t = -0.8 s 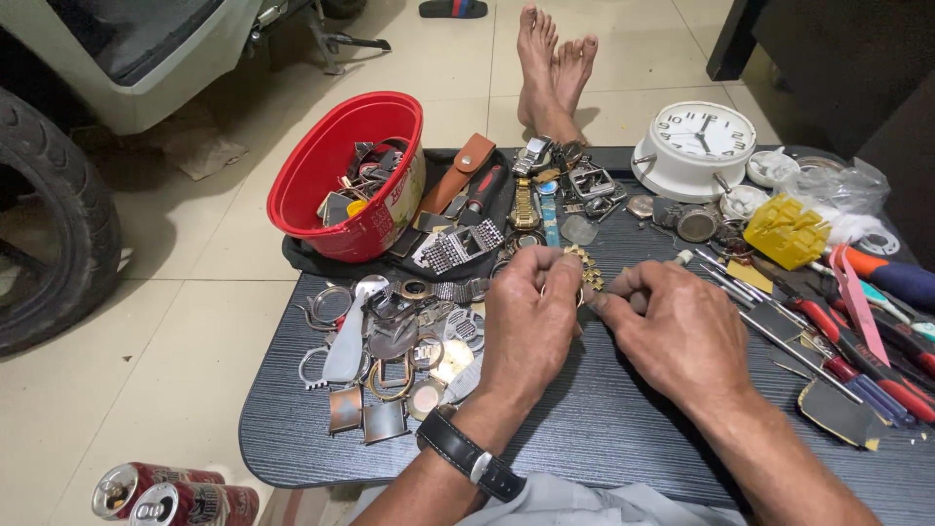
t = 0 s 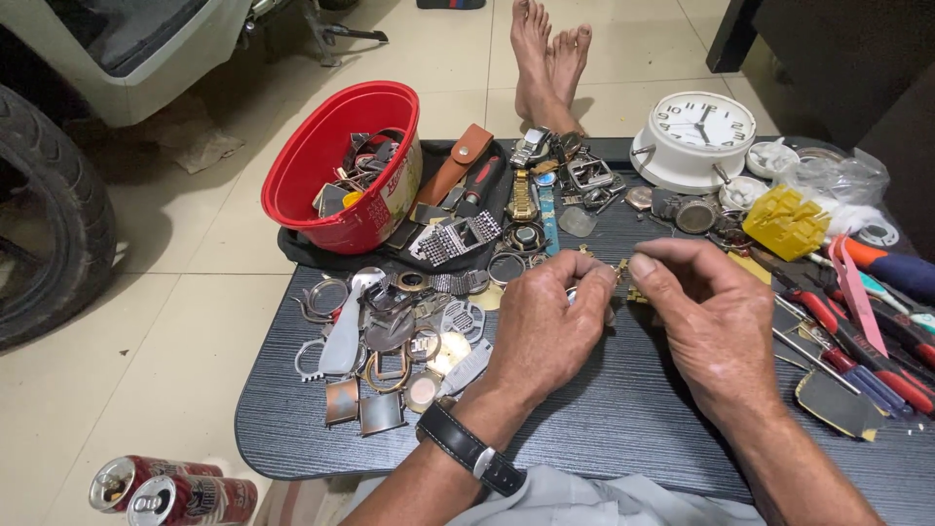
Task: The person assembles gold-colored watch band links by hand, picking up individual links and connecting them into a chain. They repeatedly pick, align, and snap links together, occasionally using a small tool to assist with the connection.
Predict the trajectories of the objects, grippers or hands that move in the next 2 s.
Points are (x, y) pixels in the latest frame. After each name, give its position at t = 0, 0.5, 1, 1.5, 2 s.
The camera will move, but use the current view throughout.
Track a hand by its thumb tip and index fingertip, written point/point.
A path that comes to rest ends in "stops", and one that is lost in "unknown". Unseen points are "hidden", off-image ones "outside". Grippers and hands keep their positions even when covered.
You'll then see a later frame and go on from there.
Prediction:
right hand: (638, 273)/(639, 258) (640, 282)/(644, 259) (637, 286)/(623, 264) (638, 285)/(629, 269) (630, 287)/(622, 273)

